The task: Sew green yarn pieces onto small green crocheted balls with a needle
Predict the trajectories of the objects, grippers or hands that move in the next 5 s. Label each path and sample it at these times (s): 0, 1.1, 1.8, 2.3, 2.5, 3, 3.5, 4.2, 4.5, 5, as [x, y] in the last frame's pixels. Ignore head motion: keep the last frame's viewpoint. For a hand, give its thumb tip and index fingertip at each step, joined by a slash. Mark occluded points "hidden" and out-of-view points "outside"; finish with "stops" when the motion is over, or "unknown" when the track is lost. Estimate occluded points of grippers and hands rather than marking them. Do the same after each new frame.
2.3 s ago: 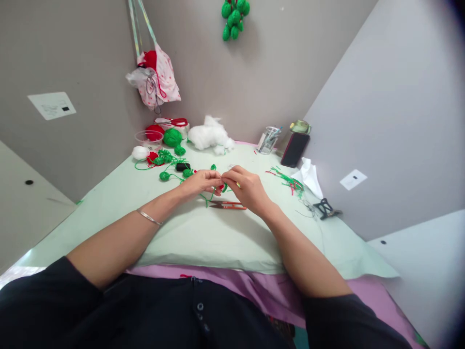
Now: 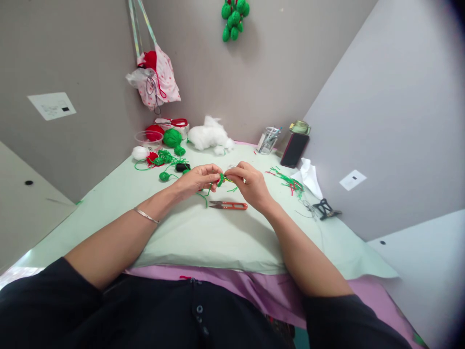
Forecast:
small green crocheted piece with red and white center: [220, 179] [215, 188] [218, 184] [218, 186] [219, 183] [225, 186] [216, 189] [212, 185] stops
orange thread snips: [229, 205] [229, 205] [229, 205] [229, 205] [229, 205] [229, 205] [229, 205] [229, 205] [224, 205] [234, 175]
right hand: [229, 175]/[224, 177] [221, 185]/[216, 188] [224, 176]/[221, 179] [223, 177]/[221, 180] [224, 174]/[225, 177] [228, 171]/[231, 174] [236, 166]/[240, 170] [239, 170]/[240, 168] [231, 210]/[229, 202] [237, 178]/[237, 187]

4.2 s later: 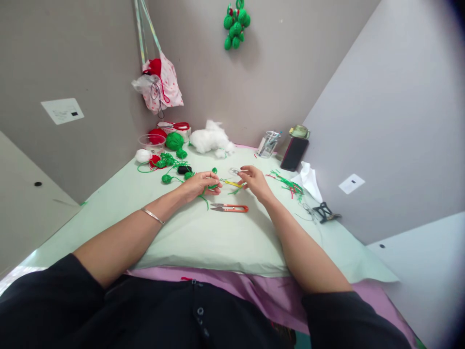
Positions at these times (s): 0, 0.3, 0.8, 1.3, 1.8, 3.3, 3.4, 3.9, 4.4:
orange thread snips: [230, 208] [225, 207] [235, 178] [230, 184] [229, 186] [235, 212] stops
left hand: [222, 181]/[217, 181] [220, 180]/[217, 178] [219, 181]/[222, 175] [222, 185]/[226, 176] [224, 189]/[228, 180] [222, 186]/[229, 176] [221, 184]/[228, 174] [217, 178]/[223, 167] [223, 189]/[231, 180]
right hand: [240, 173]/[241, 171] [232, 213]/[230, 204] [238, 181]/[237, 190] [230, 182]/[228, 193] [228, 182]/[227, 194] [223, 191]/[218, 185] [223, 191]/[221, 193] [241, 182]/[239, 183] [228, 179]/[230, 182]

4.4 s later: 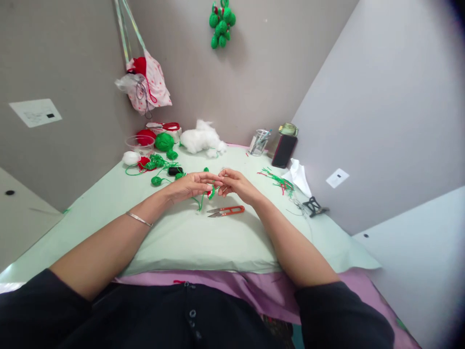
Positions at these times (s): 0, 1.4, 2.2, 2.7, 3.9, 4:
long thin green thread: [300, 211] [304, 212] [243, 184] [237, 169] [233, 165] [234, 165]
left hand: [214, 189]/[221, 179] [216, 185]/[215, 181] [220, 181]/[226, 180] [219, 181]/[218, 186] [201, 166]/[202, 163] [200, 165]/[202, 163]
right hand: [218, 179]/[220, 182] [302, 202]/[299, 202] [248, 172]/[249, 174] [256, 161]/[257, 160] [274, 151]/[277, 155] [275, 150]/[277, 155]

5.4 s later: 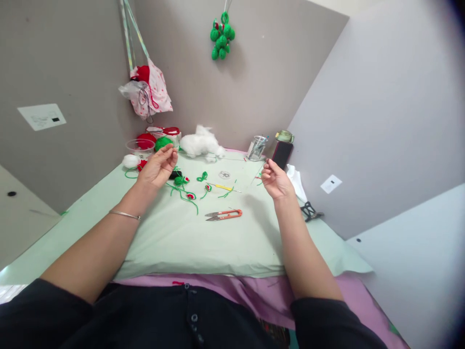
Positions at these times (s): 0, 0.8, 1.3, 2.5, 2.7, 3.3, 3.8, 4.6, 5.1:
long thin green thread: [222, 158] [225, 191] [223, 187] [220, 194] [219, 195] [222, 195] [228, 181] [234, 178] [234, 181]
left hand: [173, 150]/[168, 145] [187, 160]/[186, 153] [214, 184]/[219, 181] [215, 183]/[217, 181] [219, 188]/[223, 184] [220, 188]/[220, 190] stops
right hand: [268, 158]/[269, 162] [247, 168]/[245, 168] [236, 174]/[228, 180] [231, 174]/[223, 177] [222, 179]/[214, 180] [229, 176]/[224, 175] [242, 168]/[238, 167] [257, 160]/[254, 161] [250, 163]/[246, 163]

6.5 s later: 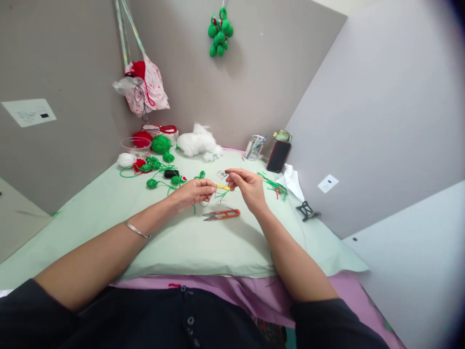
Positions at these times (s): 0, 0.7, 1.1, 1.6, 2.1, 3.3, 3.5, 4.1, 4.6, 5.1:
sewing needle: [225, 172] [226, 172] [226, 172] [220, 177] [220, 177] [220, 182] [219, 182] hidden hidden hidden
left hand: [219, 190]/[216, 190] [218, 189]/[216, 190] [217, 189]/[216, 190] [216, 187]/[217, 185] [216, 184]/[215, 187] [216, 186]/[215, 188] [216, 186]/[214, 188] [215, 187]/[213, 189] [214, 181]/[215, 183] [215, 185]/[217, 173]
right hand: [231, 173]/[226, 173] [233, 172]/[227, 172] [232, 173]/[226, 172] [225, 178]/[221, 177] [225, 179]/[221, 178] [223, 180]/[222, 185] [223, 181]/[222, 185] [241, 169]/[239, 174] [221, 185]/[220, 189] [222, 182]/[221, 184]

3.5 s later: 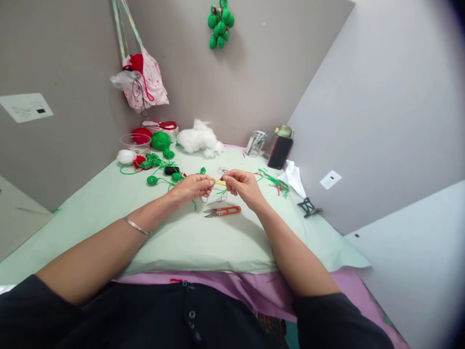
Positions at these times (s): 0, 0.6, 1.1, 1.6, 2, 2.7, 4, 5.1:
long thin green thread: [217, 192] [221, 190] [218, 191] [218, 190] [216, 191] [216, 191] [218, 191] [220, 180]
left hand: [217, 183]/[215, 185] [216, 183]/[213, 186] [215, 178]/[216, 180] [215, 181]/[218, 170] [213, 178]/[214, 171] [214, 178]/[216, 172] [215, 181]/[215, 170] [211, 178]/[209, 169]
right hand: [223, 177]/[223, 182] [242, 164]/[240, 170] [222, 181]/[221, 185] [223, 179]/[221, 180] [220, 185]/[219, 188] [219, 185]/[220, 190] [221, 183]/[222, 189] [236, 165]/[226, 169]

